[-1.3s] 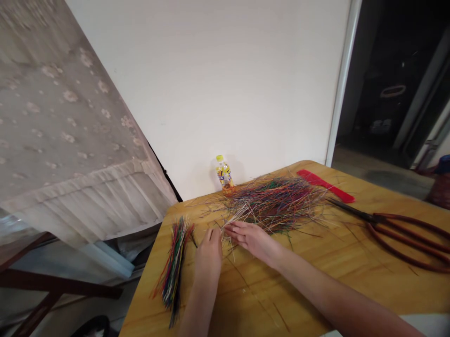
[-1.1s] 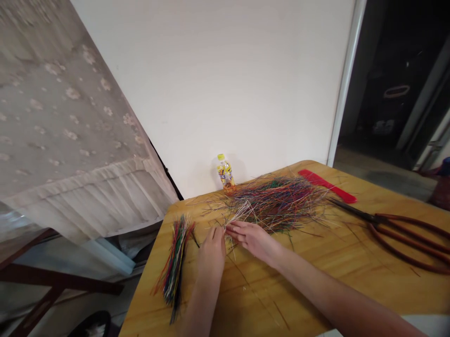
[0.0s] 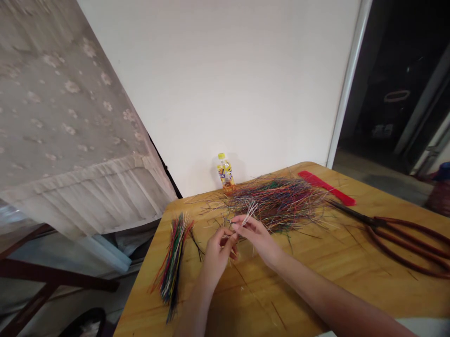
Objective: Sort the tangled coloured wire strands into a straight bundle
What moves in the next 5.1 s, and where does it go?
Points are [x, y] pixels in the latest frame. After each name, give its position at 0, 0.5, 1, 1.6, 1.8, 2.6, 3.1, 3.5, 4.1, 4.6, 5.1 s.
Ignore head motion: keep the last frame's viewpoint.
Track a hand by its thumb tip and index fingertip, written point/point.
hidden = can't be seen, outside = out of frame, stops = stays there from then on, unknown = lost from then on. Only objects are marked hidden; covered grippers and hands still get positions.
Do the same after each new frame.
bunch of white wire strands: [242, 225] [240, 224] [235, 224] [234, 224] [236, 227] [226, 220] [227, 220] [227, 219] [241, 221] [239, 222] [236, 221]
left hand: [237, 234]/[234, 240] [228, 234]/[231, 233] [225, 233]/[230, 235] [229, 231]/[231, 241] [233, 231]/[233, 243] [216, 232]/[218, 234] [216, 231]/[217, 234] [217, 231]/[219, 234] [231, 232]/[230, 240] [232, 231]/[236, 243] [227, 225]/[230, 240]
right hand: [234, 227]/[233, 224] [233, 229]/[235, 234] [229, 233]/[231, 238] [231, 236]/[233, 235] [233, 241]/[235, 237] [230, 237]/[223, 230] [234, 230]/[227, 225] [233, 230]/[228, 224] [236, 228]/[238, 228] [237, 229]/[235, 230] [234, 226]/[235, 220]

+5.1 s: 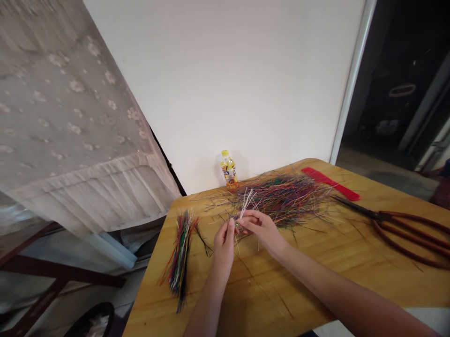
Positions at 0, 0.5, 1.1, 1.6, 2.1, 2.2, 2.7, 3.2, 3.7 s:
left hand: [233, 219]/[236, 234] [233, 223]/[239, 231] [234, 218]/[237, 230] [238, 221]/[240, 228] [243, 223]/[247, 229] [245, 223]/[248, 230] [246, 225]/[249, 231] [247, 225]/[248, 234] [247, 229]/[249, 235]
right hand: [240, 220]/[240, 215] [239, 222]/[245, 219] [241, 217]/[239, 213] [237, 220]/[235, 220] [243, 214]/[241, 225] [243, 213]/[241, 222] [244, 212]/[240, 212] [244, 212]/[239, 215] [251, 202]/[248, 205]

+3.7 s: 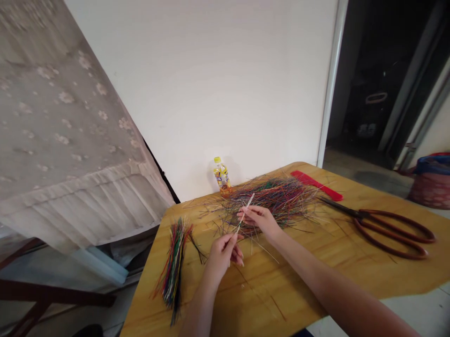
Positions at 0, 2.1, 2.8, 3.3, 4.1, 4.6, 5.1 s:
bunch of white wire strands: [240, 223] [168, 268] stops
plastic drink bottle with yellow label: [221, 177] [221, 177] [222, 180] [237, 217] outside [258, 317] [225, 313]
yellow bottle cap: [217, 159] [217, 159] [215, 158] [223, 172] [265, 290] [258, 268] [309, 227]
left hand: [240, 234]/[243, 240] [222, 241]/[228, 233] [225, 240]/[232, 236] [238, 231]/[209, 212] outside/[268, 298] outside/[258, 289] outside/[219, 296]

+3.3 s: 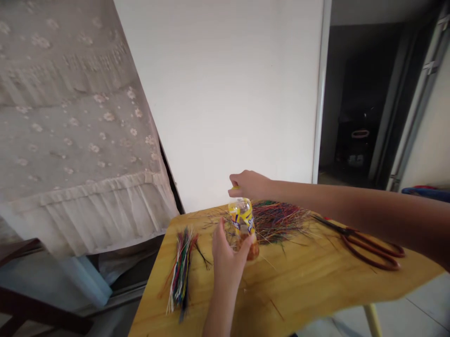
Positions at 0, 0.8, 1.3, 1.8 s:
plastic drink bottle with yellow label: [243, 225] [276, 319] [261, 313] [232, 311]
yellow bottle cap: [236, 184] [272, 254] [266, 248] [302, 229]
left hand: [246, 234]/[221, 217] outside/[271, 289] outside/[263, 281] outside/[229, 288]
right hand: [232, 192]/[236, 189] [281, 264]/[262, 264] [277, 267]/[267, 267] [303, 240]/[292, 230]

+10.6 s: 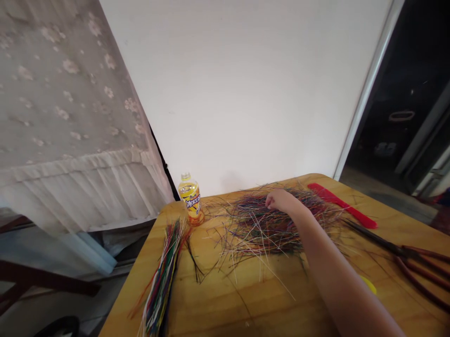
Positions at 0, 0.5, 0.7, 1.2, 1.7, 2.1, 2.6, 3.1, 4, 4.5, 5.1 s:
few thin orange wire strands: hidden [268, 185] [273, 169] [256, 182] [238, 190] [227, 184] [225, 182] [224, 185] [216, 180] [213, 180] [243, 195]
right hand: [272, 207]/[266, 207] [266, 187]/[264, 189] [271, 168]/[269, 169] [250, 193]/[247, 196] [285, 165]/[281, 167] [277, 213]/[269, 212] [269, 192]/[267, 193] [246, 185]/[245, 189] [262, 200]/[261, 202] [267, 226]/[270, 227] [245, 185]/[246, 193]

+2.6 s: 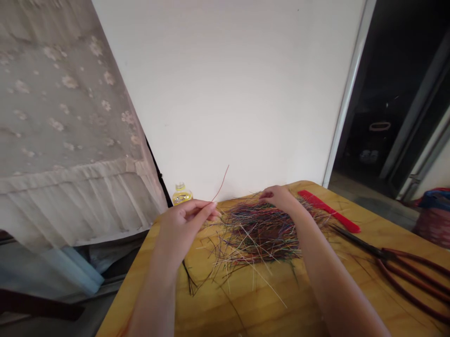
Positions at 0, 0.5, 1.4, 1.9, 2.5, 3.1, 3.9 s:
few thin orange wire strands: [218, 193] [217, 195] [210, 190] [207, 190] [236, 204] [219, 199] [215, 197]
left hand: [217, 204]/[217, 208] [223, 200]/[224, 200] [221, 196]/[219, 198] [217, 196]/[215, 198] [239, 211]/[239, 215] [226, 206]/[224, 210] [221, 204]/[220, 207]
right hand: [261, 200]/[260, 201] [238, 195]/[238, 198] [254, 209]/[254, 211] [260, 235]/[263, 235] [238, 195]/[239, 202] [253, 221]/[251, 221] [269, 213]/[267, 212]

